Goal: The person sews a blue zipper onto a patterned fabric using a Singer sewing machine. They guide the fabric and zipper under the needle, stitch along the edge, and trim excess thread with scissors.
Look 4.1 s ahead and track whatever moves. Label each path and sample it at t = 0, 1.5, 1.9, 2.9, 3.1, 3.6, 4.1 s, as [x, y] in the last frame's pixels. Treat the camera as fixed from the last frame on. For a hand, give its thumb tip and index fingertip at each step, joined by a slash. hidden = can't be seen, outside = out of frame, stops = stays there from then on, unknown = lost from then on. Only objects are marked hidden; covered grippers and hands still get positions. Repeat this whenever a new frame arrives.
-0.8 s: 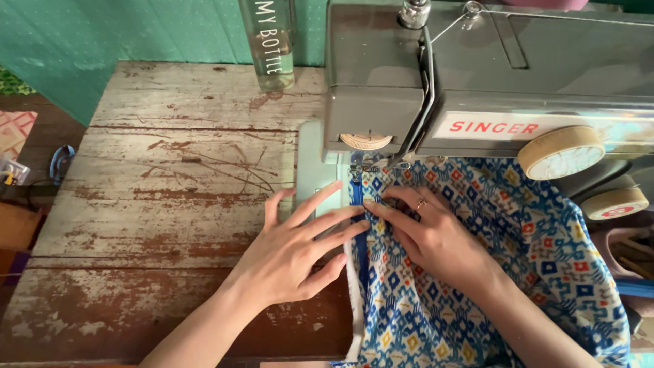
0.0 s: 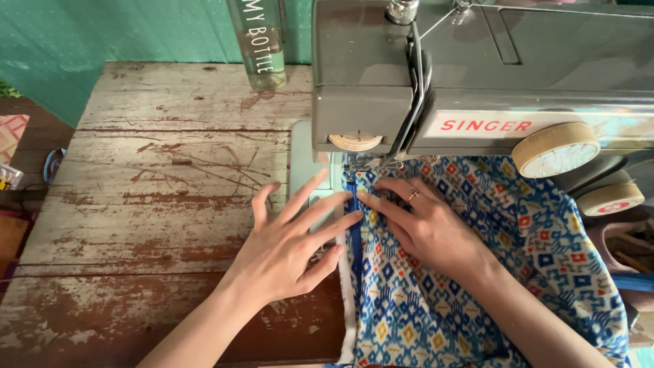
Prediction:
blue patterned fabric with zipper: [470, 278] [467, 271] [467, 267] [465, 267] [464, 266] stops
left hand: [337, 246]/[354, 216] [336, 219]/[354, 193] [337, 213]/[353, 185] [339, 226]/[358, 210] [339, 221]/[358, 204] [337, 220]/[356, 196] [339, 215]/[356, 189]
right hand: [387, 222]/[362, 195] [388, 187]/[376, 169] [387, 180]/[378, 164] [389, 179]/[381, 164] [389, 177]/[383, 165] [391, 171]/[388, 161] [392, 170]/[392, 153]

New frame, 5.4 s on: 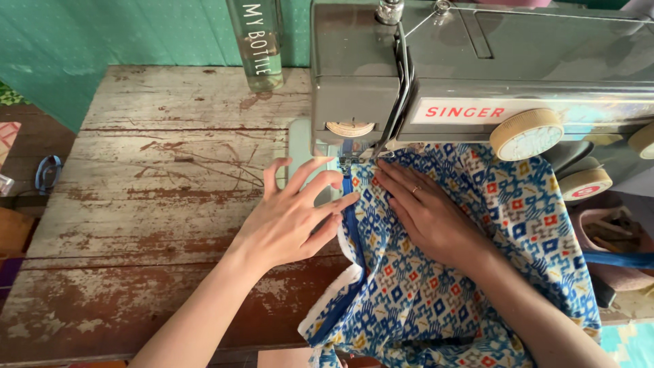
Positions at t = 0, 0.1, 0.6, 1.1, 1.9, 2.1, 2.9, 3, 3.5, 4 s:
blue patterned fabric with zipper: [455, 256] [454, 256] [455, 251] [456, 248] [454, 244] [455, 243] [455, 244] [453, 244] [461, 249] [469, 274]
left hand: [339, 217]/[352, 200] [339, 217]/[352, 200] [340, 213]/[352, 195] [336, 207]/[350, 186] [337, 209]/[351, 182] [336, 207]/[351, 179] [338, 204]/[353, 176] [337, 205]/[350, 178] [337, 247]/[347, 227] [352, 347]/[352, 315]
right hand: [391, 204]/[378, 171] [391, 202]/[377, 170] [390, 193]/[377, 163] [389, 188]/[377, 160] [389, 176]/[382, 160] [388, 174]/[384, 158] [388, 166]/[389, 160] [389, 179]/[387, 158] [395, 261]/[374, 245] [390, 366]/[398, 340]

